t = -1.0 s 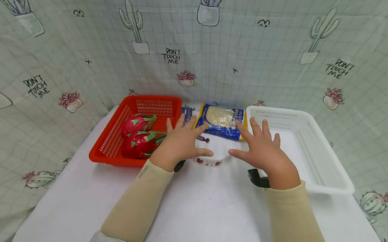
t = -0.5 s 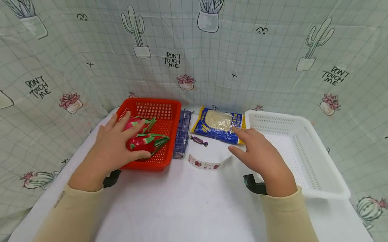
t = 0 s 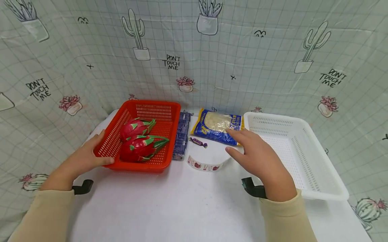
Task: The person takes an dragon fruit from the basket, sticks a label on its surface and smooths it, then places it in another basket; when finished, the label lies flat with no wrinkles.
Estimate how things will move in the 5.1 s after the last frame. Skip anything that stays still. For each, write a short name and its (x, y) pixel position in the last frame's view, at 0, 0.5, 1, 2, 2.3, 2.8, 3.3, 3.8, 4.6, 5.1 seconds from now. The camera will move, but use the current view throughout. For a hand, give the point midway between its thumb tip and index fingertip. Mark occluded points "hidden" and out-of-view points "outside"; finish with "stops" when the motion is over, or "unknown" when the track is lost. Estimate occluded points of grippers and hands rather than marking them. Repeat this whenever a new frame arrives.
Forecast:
red dragon fruit: (140, 148) (140, 148) (140, 148) (140, 148) (140, 148) (135, 155) (139, 156) (140, 157) (142, 151) (155, 130)
right hand: (228, 140) (219, 142) (182, 146) (136, 146) (130, 152) (135, 156) (139, 158) (138, 160) (139, 151) (157, 129)

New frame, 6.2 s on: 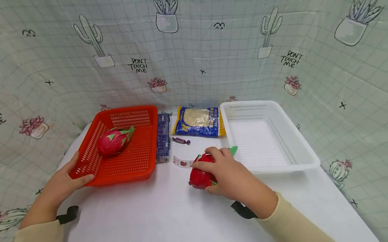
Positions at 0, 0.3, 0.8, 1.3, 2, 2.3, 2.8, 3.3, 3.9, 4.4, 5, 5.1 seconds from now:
red dragon fruit: (203, 173) (198, 183) (197, 186) (197, 174) (196, 174) (197, 173) (201, 172) stops
white strip of labels: (189, 163) (189, 163) (189, 163) (189, 163) (189, 163) (189, 163) (189, 163) (189, 163) (211, 150) (201, 136) (194, 116) (194, 116)
dragon fruit sticker label: hidden hidden hidden hidden hidden hidden hidden hidden hidden (201, 122) (185, 106) (185, 107)
left hand: (89, 160) (89, 161) (89, 160) (89, 160) (94, 157) (154, 142) (190, 144) (213, 149) (209, 148) (200, 128) (188, 114) (188, 116)
right hand: (201, 178) (195, 190) (193, 187) (194, 173) (193, 172) (195, 170) (210, 165) (210, 167) (210, 166) (208, 163) (206, 146) (207, 140)

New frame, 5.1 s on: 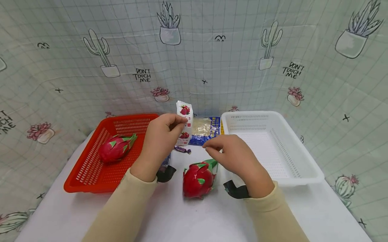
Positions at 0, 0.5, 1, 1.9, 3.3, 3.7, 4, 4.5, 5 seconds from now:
red dragon fruit: (198, 179) (198, 179) (198, 179) (198, 179) (198, 179) (198, 179) (198, 179) (201, 178) (201, 170)
white strip of labels: (184, 124) (194, 140) (201, 153) (200, 153) (177, 139) (187, 142) (188, 148) (190, 156) hidden
dragon fruit sticker label: (185, 115) (194, 130) (204, 141) (203, 145) (215, 133) (214, 136) (215, 136) (215, 137) (216, 152)
left hand: (188, 124) (195, 127) (205, 138) (203, 140) (179, 124) (188, 138) (199, 148) (209, 180) (207, 161)
right hand: (206, 149) (213, 131) (207, 133) (207, 135) (226, 124) (223, 127) (224, 127) (223, 127) (217, 145)

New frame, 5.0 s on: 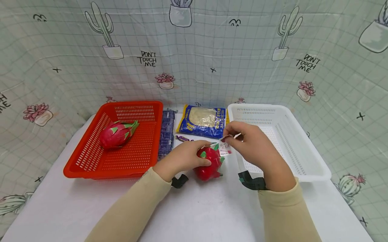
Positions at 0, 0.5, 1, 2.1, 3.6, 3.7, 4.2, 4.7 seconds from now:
dragon fruit sticker label: (225, 146) (213, 158) (211, 160) stops
right hand: (226, 138) (214, 156) (209, 160) (210, 158) (210, 153) (211, 153) (210, 150) (213, 153)

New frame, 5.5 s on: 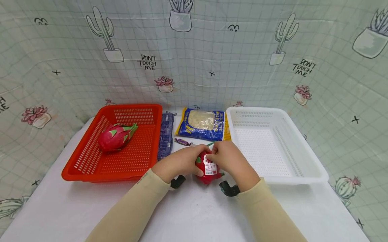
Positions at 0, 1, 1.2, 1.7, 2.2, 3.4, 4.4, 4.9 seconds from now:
red dragon fruit: (208, 167) (206, 166) (203, 165) (203, 163) (203, 160) (274, 142) (279, 161) (279, 160)
left hand: (208, 162) (197, 150) (195, 148) (193, 150) (189, 149) (246, 159) stops
right hand: (211, 157) (204, 155) (196, 161) (198, 167) (200, 162) (272, 149) (275, 166) (277, 166)

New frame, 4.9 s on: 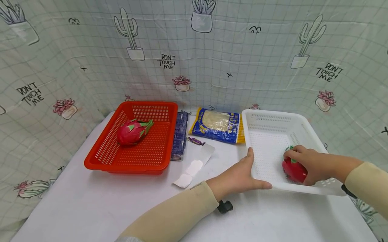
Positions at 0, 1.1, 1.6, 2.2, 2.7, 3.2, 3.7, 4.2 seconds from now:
right hand: (293, 173) (291, 174) (291, 172) (293, 169) (293, 169) (293, 168) (269, 145) (221, 169)

